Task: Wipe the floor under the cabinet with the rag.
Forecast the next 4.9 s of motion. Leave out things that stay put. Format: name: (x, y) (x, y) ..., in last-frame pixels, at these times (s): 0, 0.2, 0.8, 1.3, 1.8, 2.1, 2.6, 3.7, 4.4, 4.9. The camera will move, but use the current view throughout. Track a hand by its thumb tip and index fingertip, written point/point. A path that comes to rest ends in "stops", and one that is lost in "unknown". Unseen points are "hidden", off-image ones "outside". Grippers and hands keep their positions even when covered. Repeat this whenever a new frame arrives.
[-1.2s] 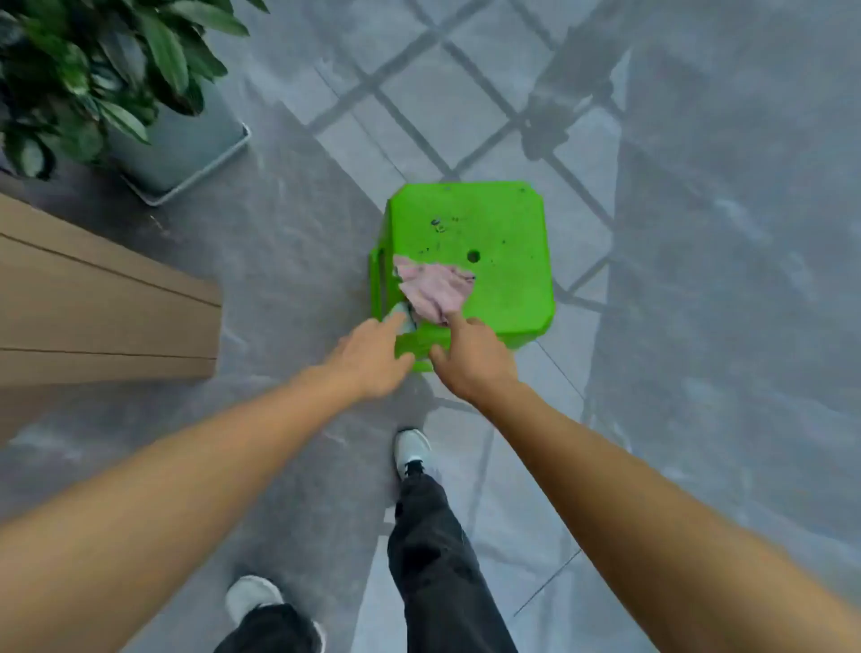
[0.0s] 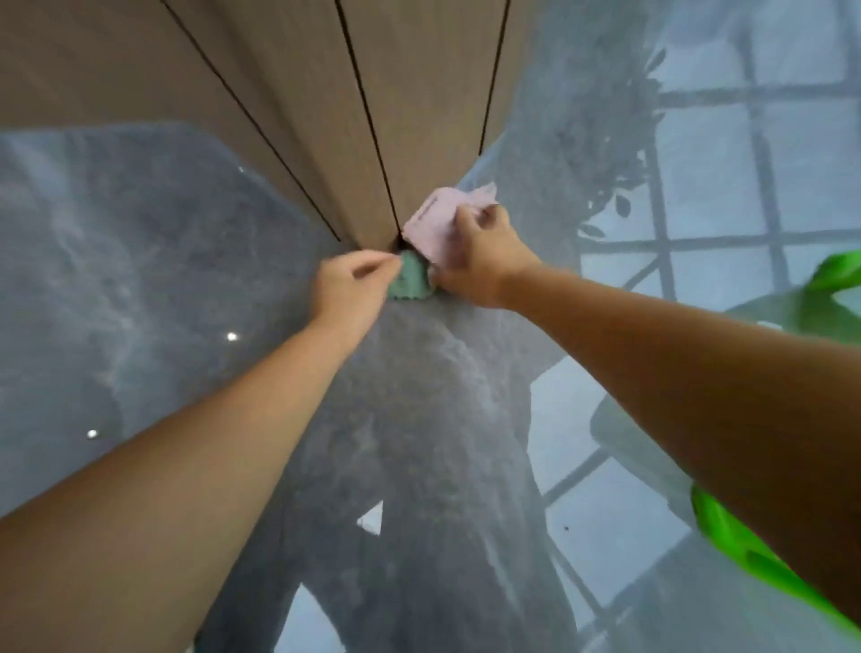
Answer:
pink and green rag: (433, 237) (426, 236) (507, 153) (463, 225) (350, 318) (348, 322) (166, 158) (332, 306) (384, 298) (373, 351)
left hand: (396, 259)/(393, 252) (372, 339)/(289, 286) (383, 351)/(278, 296) (386, 356)/(278, 292) (379, 363)/(275, 292) (336, 407)/(239, 331) (304, 419)/(200, 360) (304, 418)/(190, 355) (315, 421)/(196, 357) unknown
right hand: (435, 272)/(462, 218) (392, 269)/(461, 192) (510, 159)/(552, 119) (462, 239)/(490, 181) (359, 363)/(371, 291) (363, 399)/(334, 336) (138, 226)/(139, 169) (343, 384)/(312, 324) (393, 353)/(365, 318) (386, 420)/(353, 374)

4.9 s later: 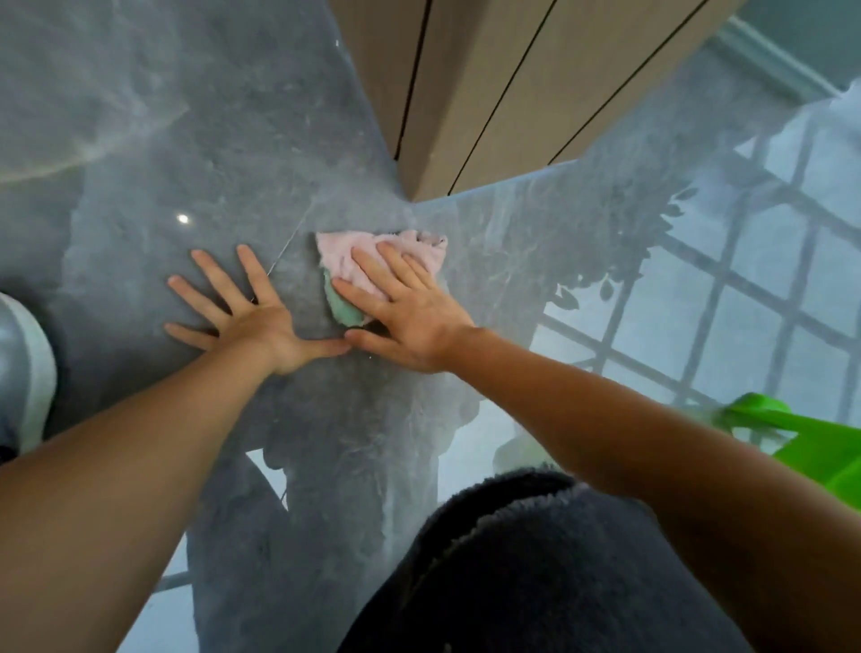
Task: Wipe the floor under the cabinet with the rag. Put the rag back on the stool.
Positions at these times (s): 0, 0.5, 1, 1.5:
pink and green rag: (375, 271) (555, 195) (462, 267) hidden
right hand: (354, 339)/(342, 284) (509, 221)/(530, 185) (470, 270)/(450, 258) unknown

